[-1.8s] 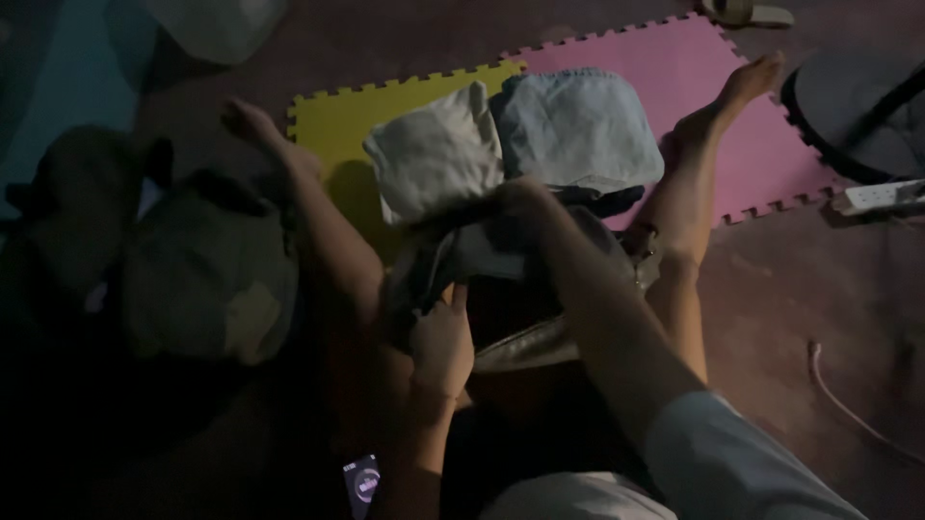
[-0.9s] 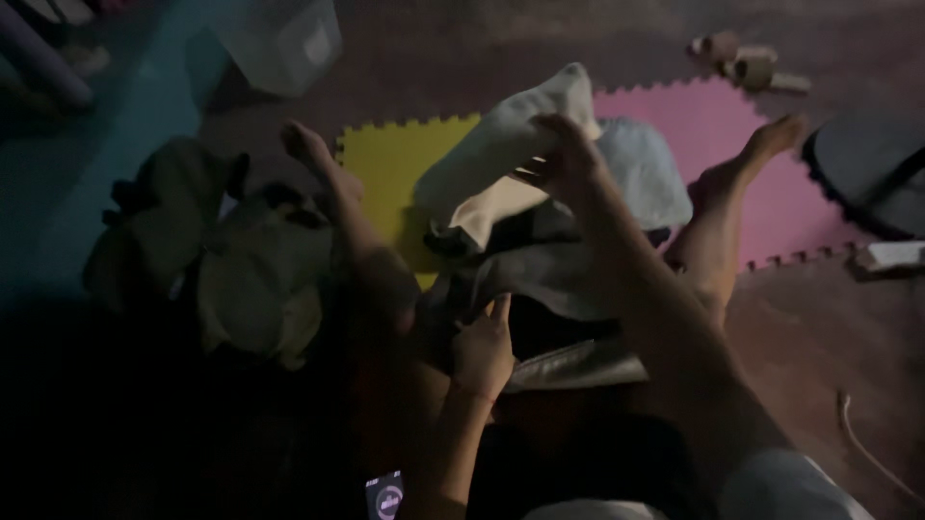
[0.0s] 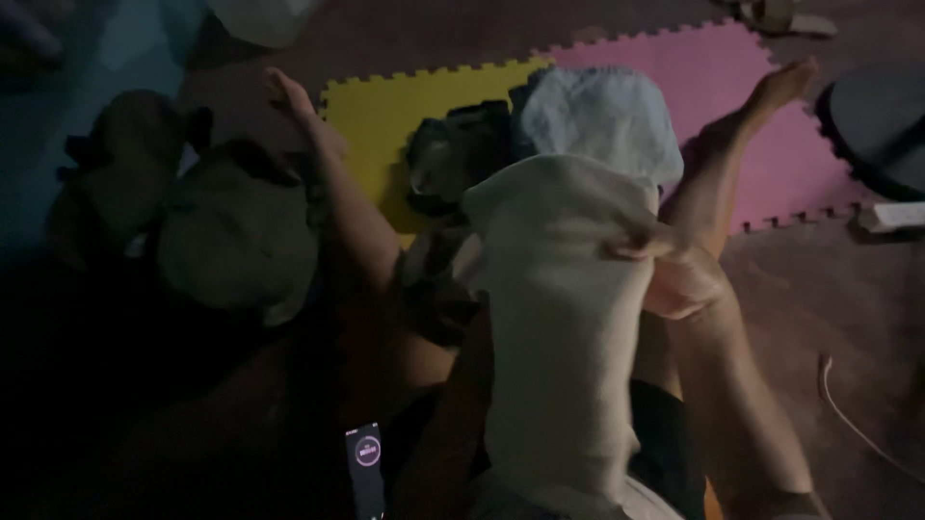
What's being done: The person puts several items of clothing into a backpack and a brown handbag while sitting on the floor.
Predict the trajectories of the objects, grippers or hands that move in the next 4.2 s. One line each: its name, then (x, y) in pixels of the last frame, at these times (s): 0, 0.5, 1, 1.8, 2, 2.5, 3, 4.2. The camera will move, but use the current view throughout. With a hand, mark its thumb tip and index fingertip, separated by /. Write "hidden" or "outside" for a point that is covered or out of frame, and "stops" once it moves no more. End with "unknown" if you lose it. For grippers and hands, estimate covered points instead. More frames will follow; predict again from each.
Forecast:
cream folded garment: (564, 318) (557, 314) (547, 343) (563, 348) (588, 352) (666, 341) (594, 303) (540, 324)
brown leather handbag: (437, 282) (437, 282) (437, 282) (437, 282) (437, 282) (523, 253) (531, 244) (541, 262)
left hand: (505, 334)/(494, 313) (492, 343)/(463, 286) (486, 345)/(446, 290) (535, 327)/(520, 282) (531, 319)/(510, 267) (462, 254)/(466, 239) (470, 244)/(467, 229) (470, 271)/(498, 233)
right hand: (644, 267)/(605, 234) (637, 302)/(606, 272) (620, 344)/(598, 305) (587, 358)/(569, 324) (599, 346)/(583, 312) (592, 334)/(583, 298) (561, 303)/(567, 261) (508, 265)/(502, 235)

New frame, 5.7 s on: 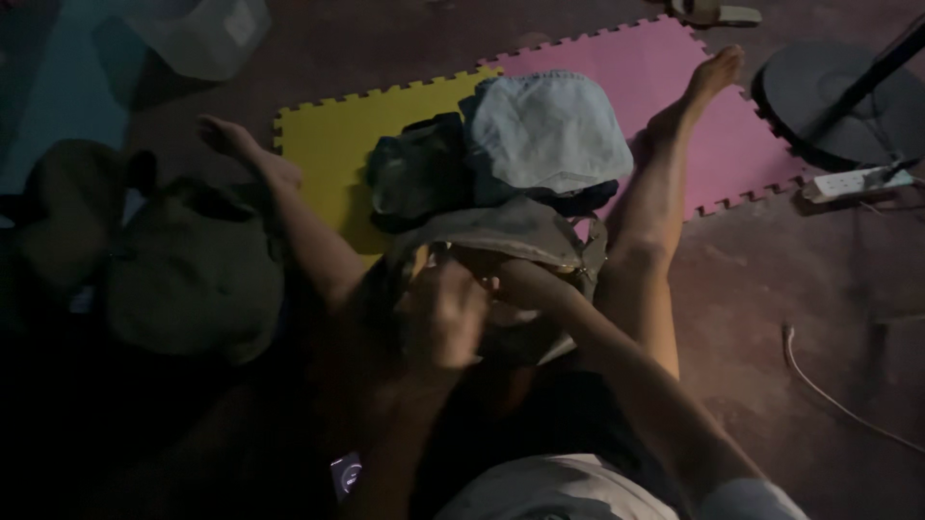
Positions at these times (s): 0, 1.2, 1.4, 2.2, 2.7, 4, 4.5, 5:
brown leather handbag: (499, 274) (475, 236) (488, 263) (484, 254) (477, 259) (474, 263) (474, 253) (487, 275)
left hand: (478, 298)/(465, 269) (380, 243)/(357, 235) (420, 289)/(395, 269) (467, 256)/(448, 264) (447, 186)/(442, 199) (474, 300)/(467, 293) (469, 290)/(454, 278) (454, 239)/(446, 251)
right hand: (497, 297)/(490, 288) (597, 213)/(581, 199) (592, 250)/(579, 238) (508, 265)/(502, 246) (487, 300)/(480, 287) (502, 308)/(502, 295) (472, 287)/(478, 277) (497, 303)/(497, 290)

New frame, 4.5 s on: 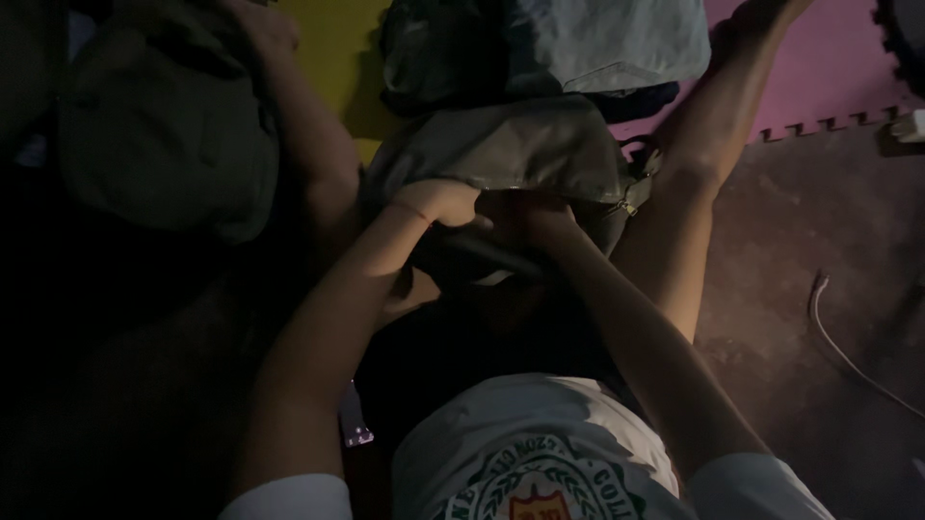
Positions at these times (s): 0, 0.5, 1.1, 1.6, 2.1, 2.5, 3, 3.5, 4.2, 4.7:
brown leather handbag: (506, 181) (513, 208) stops
left hand: (494, 222)/(478, 206) (483, 160)/(471, 173) (515, 252)/(514, 251) (521, 269)/(518, 266) (506, 260)/(499, 256) (508, 256)/(505, 259) (525, 260)/(526, 263) (529, 245)/(526, 248) (523, 246)/(520, 235) (513, 248)/(508, 247)
right hand: (497, 218)/(503, 208) (519, 240)/(520, 225) (518, 232)/(522, 219) (516, 233)/(521, 219) (513, 231)/(517, 217) (513, 231)/(517, 216) (512, 241)/(514, 220) (517, 236)/(517, 219) (515, 238)/(518, 219) (521, 242)/(523, 225)

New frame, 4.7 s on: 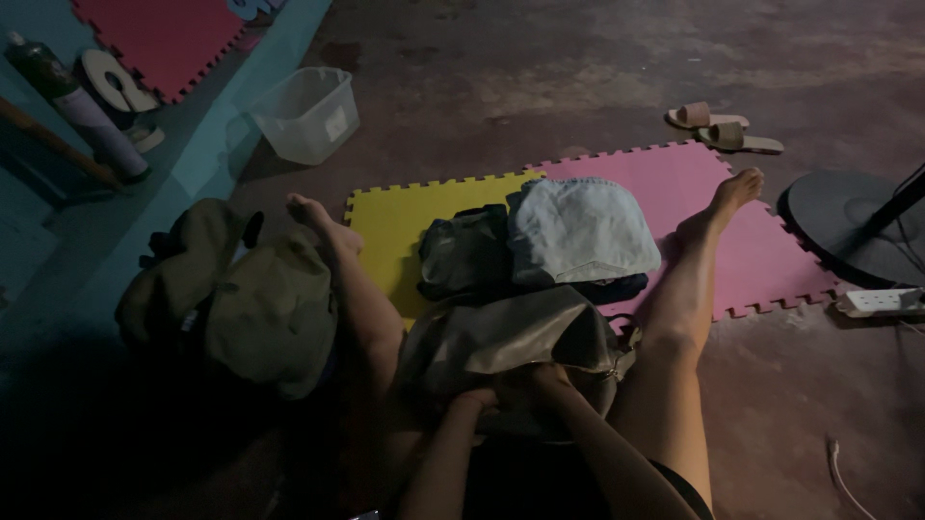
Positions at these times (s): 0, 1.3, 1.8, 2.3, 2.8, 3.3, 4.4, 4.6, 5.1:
brown leather handbag: (513, 354) (516, 357) (517, 357) (522, 353) (508, 373) (500, 361) (505, 362) (505, 405) (515, 346)
olive green folded garment: (465, 253) (465, 253) (465, 253) (465, 253) (465, 253) (455, 254) (545, 254) (551, 326) (515, 380)
left hand: (519, 389)/(515, 390) (520, 387)/(510, 377) (525, 402)/(532, 378) (504, 329)/(485, 284) (494, 306)/(479, 290) (496, 335)/(480, 314) (505, 351)/(503, 333) (501, 349)/(499, 330) (496, 310)/(488, 297)
right hand: (528, 387)/(529, 371) (528, 389)/(529, 365) (521, 402)/(525, 379) (563, 354)/(550, 326) (528, 264)/(531, 261) (478, 267)/(497, 274) (608, 267)/(599, 245) (614, 371)/(604, 327) (526, 365)/(535, 334)

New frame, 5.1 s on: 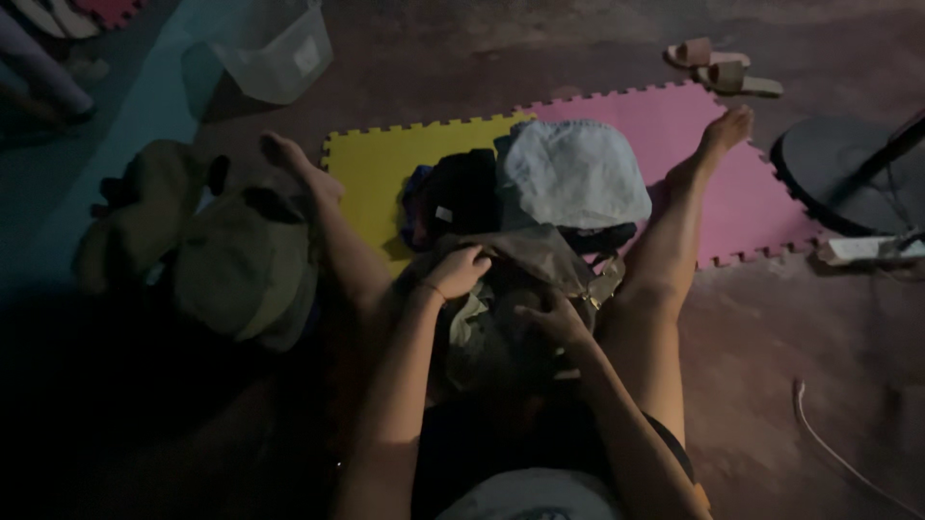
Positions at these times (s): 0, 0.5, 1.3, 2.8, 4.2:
brown leather handbag: (506, 296) (509, 283) (500, 301) (489, 306) (544, 317)
olive green folded garment: (506, 329) (509, 319) (510, 329) (503, 287) hidden
black folded garment: (460, 195) (460, 195) (460, 195) (447, 175) (449, 276)
left hand: (487, 260)/(480, 246) (498, 244)/(490, 228) (479, 282)/(490, 251) (484, 293)/(485, 287) (445, 271)/(443, 263)
right hand: (517, 315)/(526, 284) (531, 278)/(535, 262) (479, 299)/(485, 262) (480, 207)/(482, 209) (518, 265)/(505, 249)

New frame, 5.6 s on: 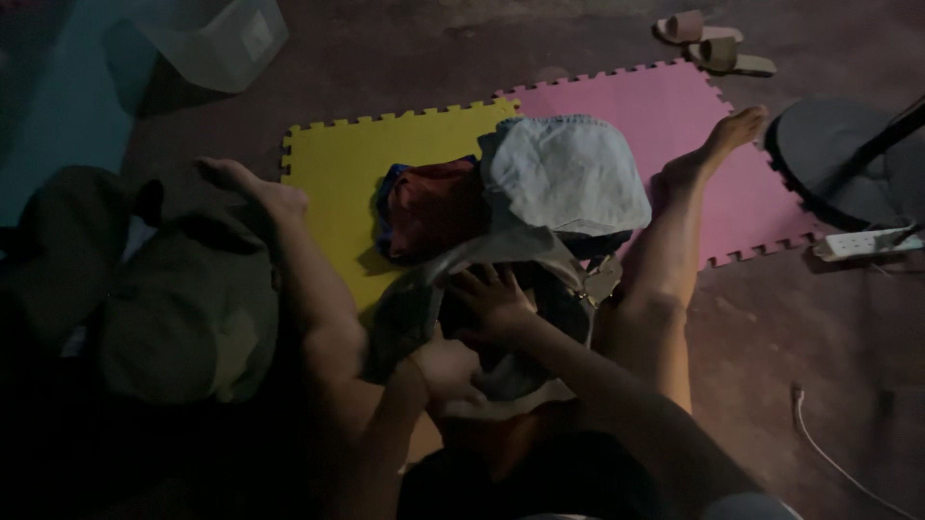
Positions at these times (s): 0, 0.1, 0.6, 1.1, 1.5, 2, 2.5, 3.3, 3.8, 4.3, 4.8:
black folded garment: (499, 311) (503, 306) (516, 311) (523, 315) (522, 301) (530, 300) hidden hidden hidden hidden hidden
red and blue folded clothes: (431, 209) (431, 209) (431, 209) (431, 209) (431, 209) (431, 209) (439, 212) (407, 217) (414, 217) (414, 215) (445, 161)
left hand: (481, 395)/(462, 389) (494, 362)/(486, 361) (514, 322)/(481, 320) (551, 311)/(549, 291) (541, 315)/(538, 283) (540, 308)/(531, 283) (499, 317)/(490, 315) (269, 143)/(255, 147) (272, 143)/(255, 145) (363, 190)/(344, 179) (555, 322)/(554, 312)
right hand: (463, 336)/(449, 283) (471, 317)/(461, 273) (541, 286)/(541, 271) (565, 353)/(549, 335) (594, 319)/(589, 311) (486, 228)/(489, 224) (462, 224)/(476, 216) (439, 238)/(443, 213) (446, 216)/(465, 212) (452, 217)/(462, 213) (474, 159)/(483, 160)

